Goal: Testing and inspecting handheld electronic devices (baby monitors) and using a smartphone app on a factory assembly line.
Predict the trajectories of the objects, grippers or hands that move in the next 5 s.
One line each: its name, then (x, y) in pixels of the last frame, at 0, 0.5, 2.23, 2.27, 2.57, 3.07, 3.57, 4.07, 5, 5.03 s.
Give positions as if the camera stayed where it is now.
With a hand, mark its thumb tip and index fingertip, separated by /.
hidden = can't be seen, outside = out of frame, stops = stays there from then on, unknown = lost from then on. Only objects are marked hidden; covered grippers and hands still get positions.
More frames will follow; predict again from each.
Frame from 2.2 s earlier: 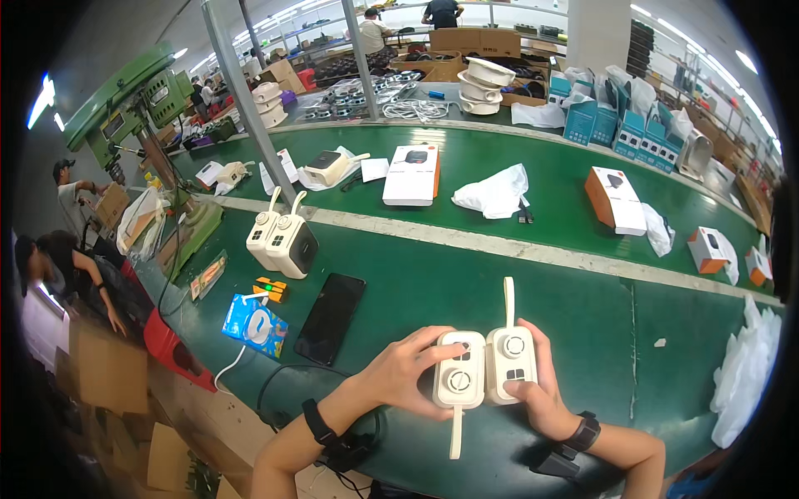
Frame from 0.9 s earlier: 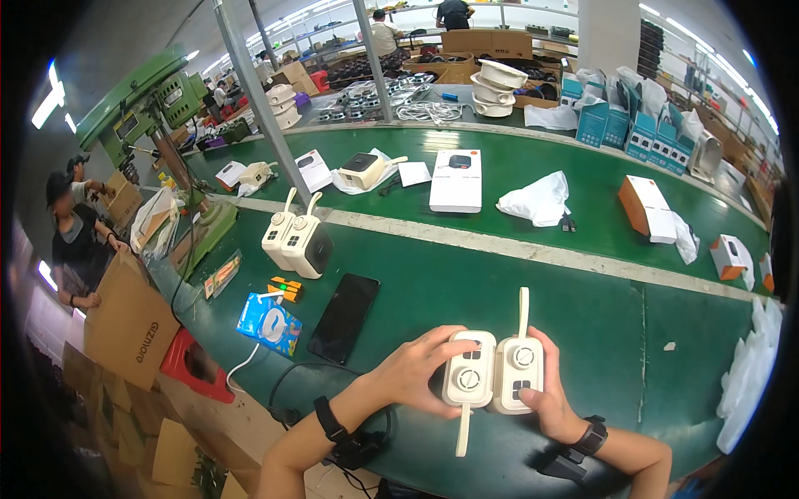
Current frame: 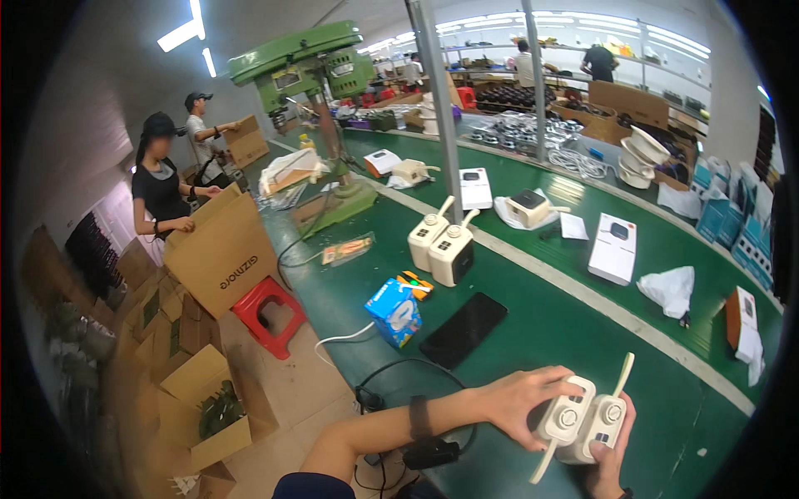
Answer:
cream speaker-like device with strap: (566, 410) (563, 406) hidden hidden hidden (548, 374) (532, 395) (529, 401) (531, 393) (531, 394)
cream speaker-like device with strap: (602, 428) (598, 425) (635, 434) (636, 434) (644, 437) (630, 429) stops
left hand: (537, 439)/(578, 390) (535, 435)/(574, 386) (516, 430)/(553, 375) (515, 429)/(551, 374) (512, 427)/(549, 372) (511, 428)/(549, 373) (512, 434)/(546, 378) (516, 444)/(547, 383) (517, 432)/(550, 374) (516, 434)/(550, 377)
right hand: (598, 447)/(620, 390) (602, 437)/(615, 388) (576, 432)/(602, 377) (577, 432)/(602, 376) (581, 436)/(602, 380) (575, 428)/(596, 377) (560, 428)/(593, 377) (563, 434)/(599, 380) (571, 428)/(602, 375) (568, 429)/(600, 375)

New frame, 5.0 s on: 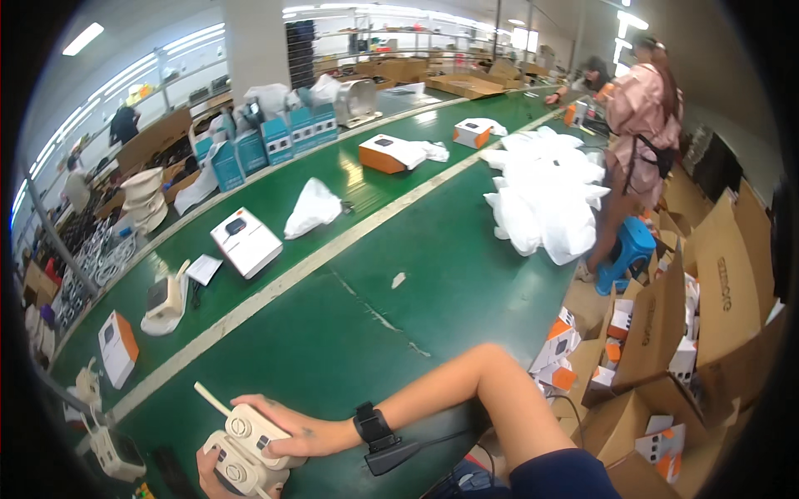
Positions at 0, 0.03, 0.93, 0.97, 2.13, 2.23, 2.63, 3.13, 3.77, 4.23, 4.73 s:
cream speaker-like device with strap: (233, 467) (233, 468) (254, 458) (255, 455) (237, 449) (241, 445) (243, 447) (237, 446) (222, 453) (223, 471) (212, 465)
cream speaker-like device with strap: (258, 435) (255, 437) (216, 385) (218, 359) (209, 259) stops
cream speaker-like device with strap: (164, 297) (164, 297) (164, 297) (164, 297) (187, 275) (196, 265) (189, 268) (169, 271) (239, 432) (232, 446) (210, 436)
left hand: (278, 483)/(215, 447) (280, 485)/(216, 450) (292, 481)/(232, 446) (294, 480)/(233, 445) (277, 471)/(213, 436) (273, 469)/(215, 434) (277, 469)/(220, 434) (272, 467)/(214, 431) (257, 481)/(203, 434) (257, 492)/(208, 448) (249, 482)/(200, 440)
right hand: (271, 451)/(234, 401) (271, 454)/(233, 402) (266, 403)/(224, 317) (255, 377)/(226, 293) (187, 269)/(200, 270) (190, 263)/(207, 260) (191, 287)/(201, 239) (184, 281)/(176, 236) (276, 425)/(216, 408) (272, 440)/(212, 422) (261, 441)/(239, 417)

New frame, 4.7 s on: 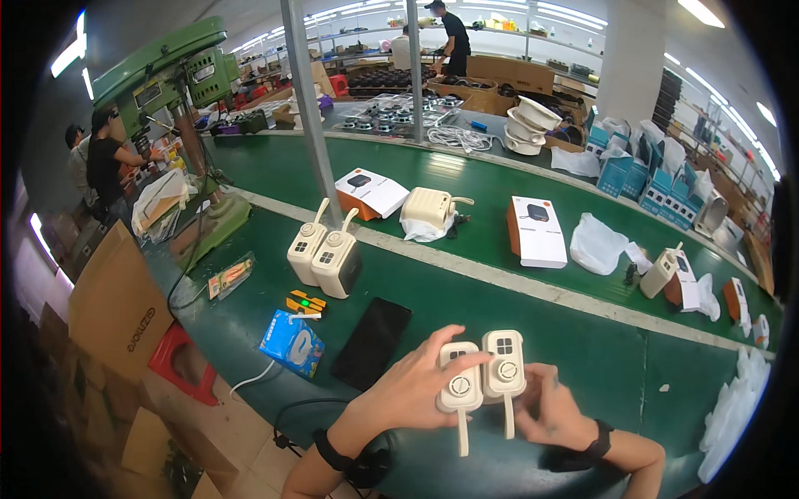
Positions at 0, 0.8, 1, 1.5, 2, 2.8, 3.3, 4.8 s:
cream speaker-like device with strap: (458, 378) (453, 386) (459, 383) (460, 386) (460, 393) (454, 388) (470, 389) (471, 384)
cream speaker-like device with strap: (502, 366) (493, 367) (498, 365) (502, 374) (504, 386) (499, 383) (514, 386) (514, 378)
cream speaker-like device with strap: (427, 210) (435, 209) (467, 178) (565, 382) (568, 401) (560, 390) (537, 427) (539, 408)
left hand: (467, 416)/(484, 358) (471, 415)/(496, 384) (474, 411)/(500, 383) (468, 415)/(501, 388) (470, 429)/(488, 379) (464, 424)/(474, 385) (479, 423)/(487, 381) (474, 418)/(488, 382)
right hand: (517, 401)/(527, 371) (443, 225)/(443, 186) (476, 194)/(482, 163) (560, 330)/(559, 362) (562, 362)/(564, 352) (515, 400)/(517, 366) (522, 395)/(526, 359) (518, 394)/(522, 356)

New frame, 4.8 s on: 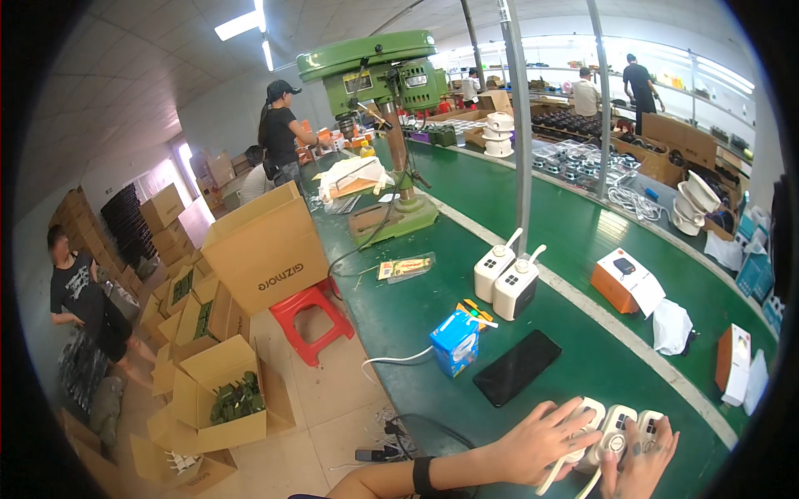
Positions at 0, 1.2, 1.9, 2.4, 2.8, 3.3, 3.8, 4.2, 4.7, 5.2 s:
right hand: (611, 452)/(631, 418) (609, 454)/(631, 420) (609, 456)/(636, 428) (611, 452)/(630, 420) (610, 456)/(634, 424) (597, 457)/(624, 424) (597, 457)/(617, 429) (596, 457)/(616, 431) (596, 454)/(618, 427) (604, 450)/(643, 418)

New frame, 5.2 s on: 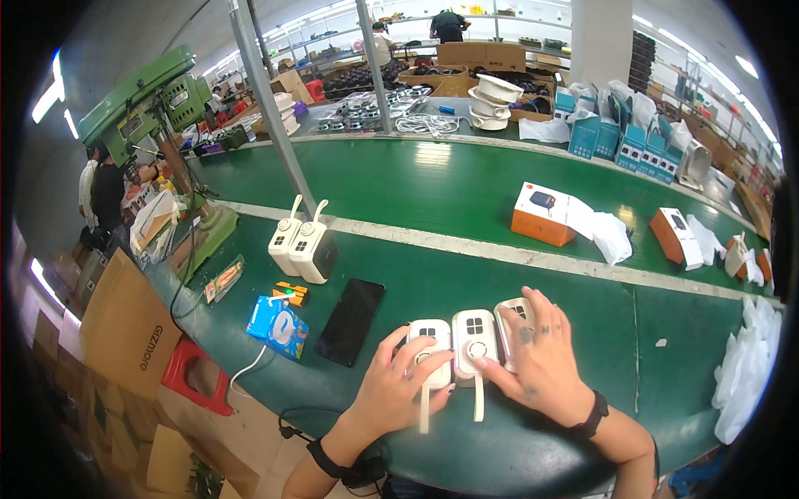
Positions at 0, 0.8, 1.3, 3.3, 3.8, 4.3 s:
cream speaker-like device with strap: (434, 355) (439, 351) (439, 351) (424, 356) (415, 359) (421, 349)
cream speaker-like device with strap: (474, 343) (482, 344) (481, 344) (467, 346) (461, 348) (472, 326)
cream speaker-like device with strap: (516, 328) (522, 333) (521, 332) (501, 332) (530, 327) (560, 326)
right hand: (480, 362)/(503, 315) (514, 340)/(523, 311) (515, 340)/(525, 309) (475, 369)/(484, 325) (461, 372)/(475, 326) (454, 367)/(477, 337)

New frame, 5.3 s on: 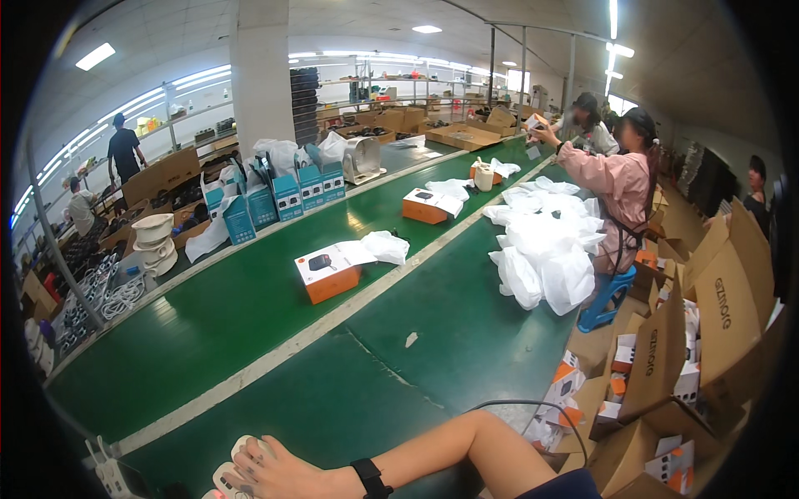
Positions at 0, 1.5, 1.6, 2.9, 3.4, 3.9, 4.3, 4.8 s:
cream speaker-like device with strap: (215, 495) (256, 473) (253, 473) (247, 485) (246, 484) (245, 487) (239, 484) (244, 477)
cream speaker-like device with strap: (231, 480) (255, 451) (255, 451) (255, 462) (253, 464) (253, 463) (227, 411) (206, 350)
cream speaker-like device with strap: (248, 454) (231, 374) (232, 365) (135, 447) stops
left hand: outside (285, 473)/(244, 439) (285, 473)/(243, 439) (279, 483)/(236, 457) stops
right hand: outside/(235, 472) (255, 362)/(246, 304) (255, 352)/(248, 299) (303, 479)/(227, 440) (301, 481)/(225, 440) (303, 478)/(232, 439) (263, 433)/(210, 393) (215, 362)/(199, 329)

